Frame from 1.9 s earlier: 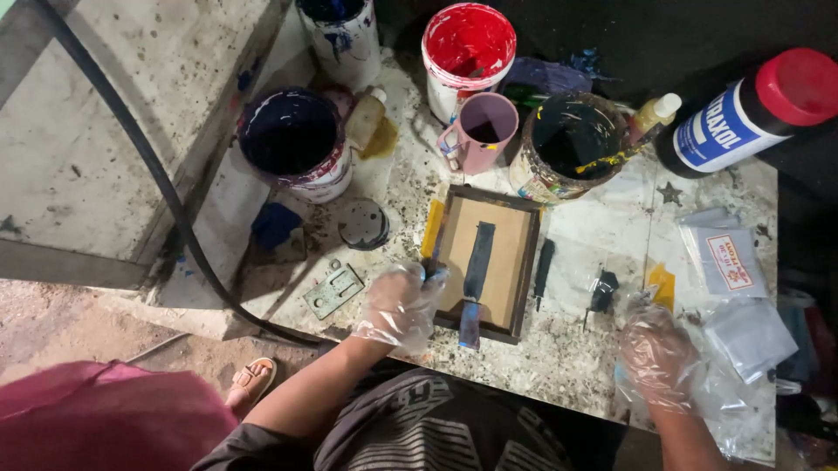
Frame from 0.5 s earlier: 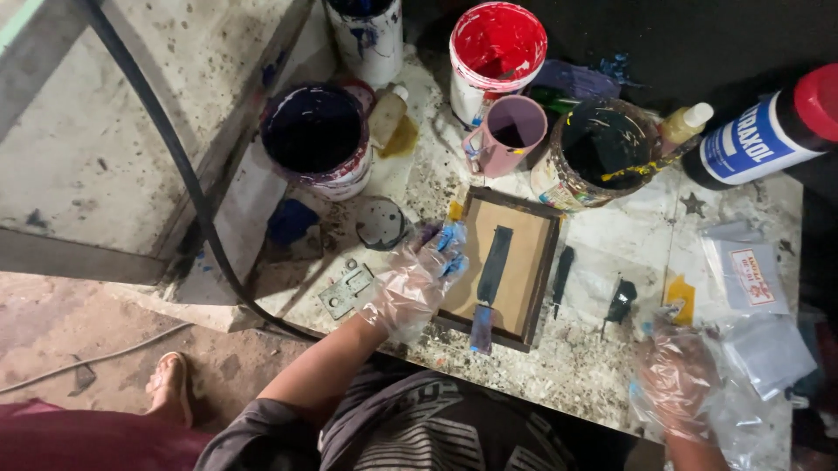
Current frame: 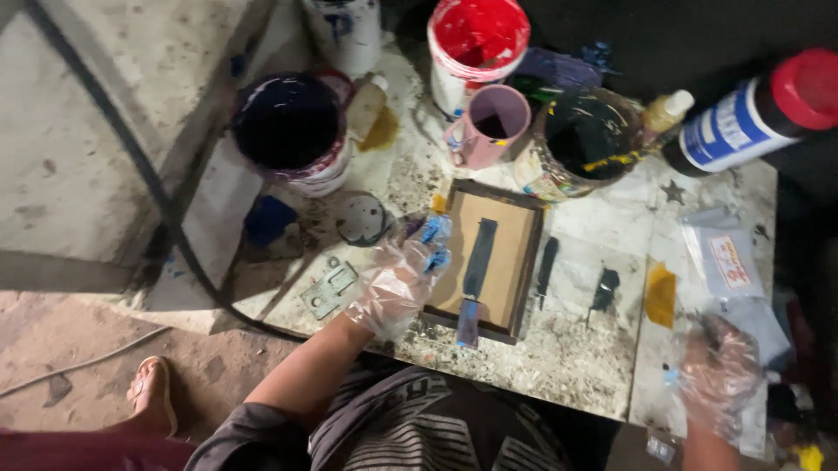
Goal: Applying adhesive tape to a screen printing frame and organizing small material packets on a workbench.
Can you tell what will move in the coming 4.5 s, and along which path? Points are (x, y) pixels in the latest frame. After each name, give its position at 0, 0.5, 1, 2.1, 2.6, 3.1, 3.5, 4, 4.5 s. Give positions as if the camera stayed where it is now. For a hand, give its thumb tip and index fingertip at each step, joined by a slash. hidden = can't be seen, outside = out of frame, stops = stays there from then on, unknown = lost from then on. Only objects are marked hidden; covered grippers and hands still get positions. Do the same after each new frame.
small blue squeegee: (467, 323) (467, 323) (468, 332) (509, 228) (504, 230) (489, 243) (492, 268) (472, 272) (492, 247)
left hand: (402, 225)/(440, 230) (398, 210)/(437, 218) (399, 218)/(426, 227) (403, 213)/(428, 230) (416, 265)/(416, 252) (400, 215)/(432, 232) (409, 259)/(436, 246) (407, 240)/(442, 246) (419, 277)/(441, 249)
right hand: (704, 329)/(710, 324) (540, 307)/(541, 292) (472, 345)/(472, 307) (532, 247)/(533, 245) (531, 236)/(529, 238) (548, 293)/(513, 238) (533, 278)/(508, 263) (562, 354)/(505, 282) (522, 257)/(509, 255)

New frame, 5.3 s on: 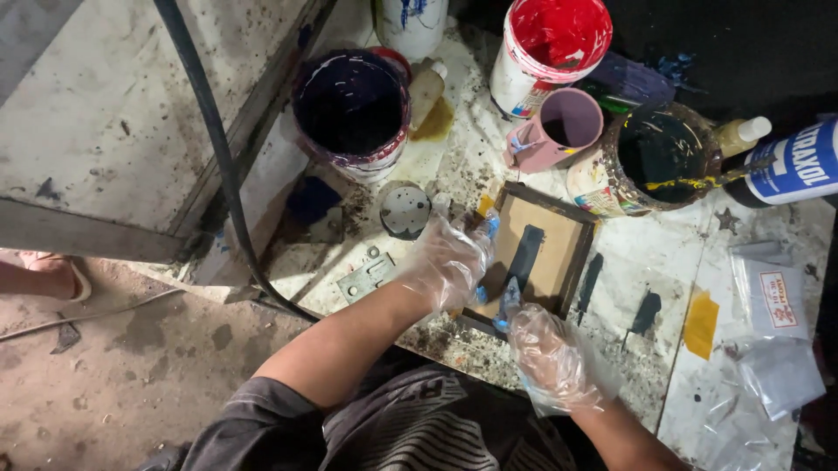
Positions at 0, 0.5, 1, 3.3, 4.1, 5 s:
small blue squeegee: (505, 310) (535, 231) (515, 274) (523, 253) (522, 287) (524, 250)
left hand: (442, 206)/(481, 233) (457, 218)/(460, 224) (439, 206)/(479, 229) (436, 210)/(484, 232) (443, 217)/(466, 229) (439, 211)/(494, 239)
right hand: (546, 314)/(517, 304) (616, 306)/(573, 243) (557, 296)/(527, 283) (562, 270)/(537, 262) (554, 297)/(530, 270) (558, 271)/(538, 255)

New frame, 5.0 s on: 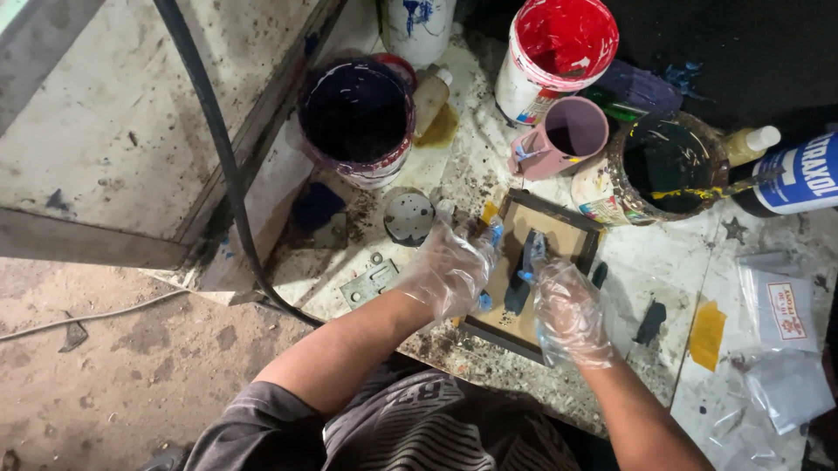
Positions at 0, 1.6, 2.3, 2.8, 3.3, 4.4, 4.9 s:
small blue squeegee: (529, 258) (505, 335) (504, 335) (507, 335) (509, 337) (506, 332) (497, 330)
left hand: (444, 218)/(498, 246) (454, 215)/(485, 240) (451, 214)/(491, 244) (452, 209)/(488, 243) (446, 214)/(485, 241) (454, 259)/(481, 238) (477, 254)/(454, 256)
right hand: (563, 278)/(543, 262) (537, 342)/(513, 323) (528, 334)/(505, 327) (540, 340)/(525, 314) (536, 371)/(547, 329) (691, 350)/(710, 359) (667, 343)/(671, 322)

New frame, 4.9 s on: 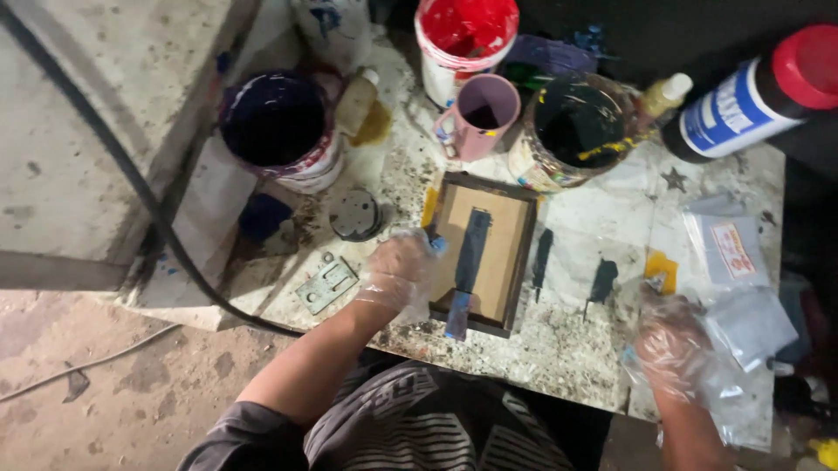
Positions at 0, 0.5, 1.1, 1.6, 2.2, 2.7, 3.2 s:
wooden screen printing frame: (475, 254) (476, 255) (441, 235) (413, 225) (400, 224) (393, 222) (390, 225)
small blue squeegee: (457, 315) (448, 317) (424, 302) (400, 290) (383, 291) (372, 288) (369, 290)
left hand: (434, 245)/(414, 251) (411, 246)/(400, 235) (392, 237)/(385, 243) (359, 240)/(359, 223) (357, 243)/(349, 231) (359, 213)/(339, 223) (356, 216)/(330, 225)
right hand: (644, 308)/(645, 287) (662, 296)/(688, 303) (712, 345)/(686, 326) (672, 347)/(639, 352) (721, 337)/(741, 341) (700, 316)/(705, 314) (707, 344)/(654, 324)

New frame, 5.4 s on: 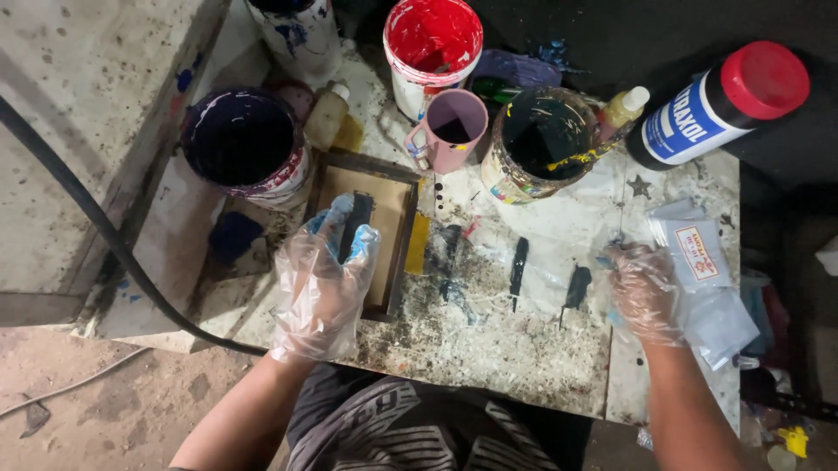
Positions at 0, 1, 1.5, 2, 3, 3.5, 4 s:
ink-marked clear plastic strip with yellow tape: (528, 270) (527, 267) (529, 269) (529, 268) (547, 265) (540, 272) (547, 272)
left hand: (344, 240)/(379, 226) (340, 209)/(382, 205) (353, 201)/(403, 211) (385, 212)/(406, 205) (441, 221)/(443, 218) (400, 185)/(414, 183) (453, 232)/(447, 240)
right hand: (617, 263)/(616, 254) (606, 248)/(603, 252) (650, 257)/(659, 261) (648, 267)/(643, 269) (694, 245)/(652, 249) (675, 256)/(652, 251) (675, 265)/(661, 256)

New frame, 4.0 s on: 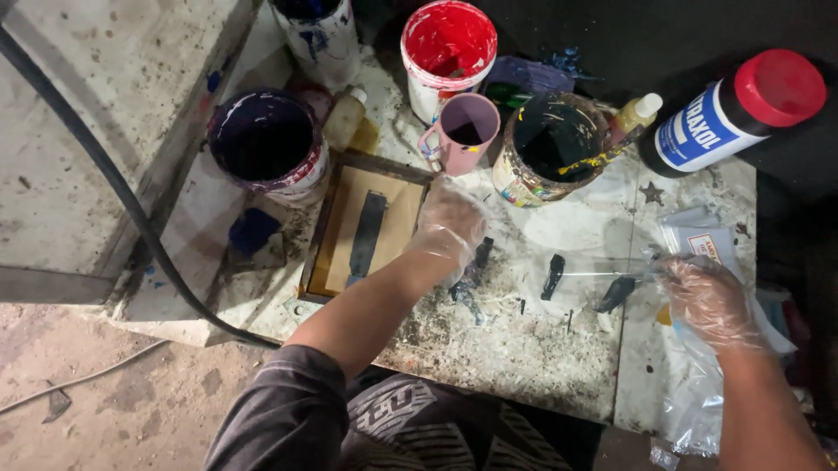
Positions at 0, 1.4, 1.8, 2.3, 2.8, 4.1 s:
ink-marked clear plastic strip with yellow tape: (555, 276) (643, 211) (658, 189) (664, 184) (670, 196) (695, 194)
left hand: (460, 231)/(454, 239) (474, 227)/(509, 222) (486, 239)/(505, 219) (480, 217)/(509, 211) (532, 240)/(547, 228) (464, 223)/(508, 199)
right hand: (687, 273)/(673, 264) (738, 211)/(728, 196) (740, 199)/(730, 182) (738, 194)/(730, 177) (742, 215)/(747, 207) (770, 232)/(767, 225)

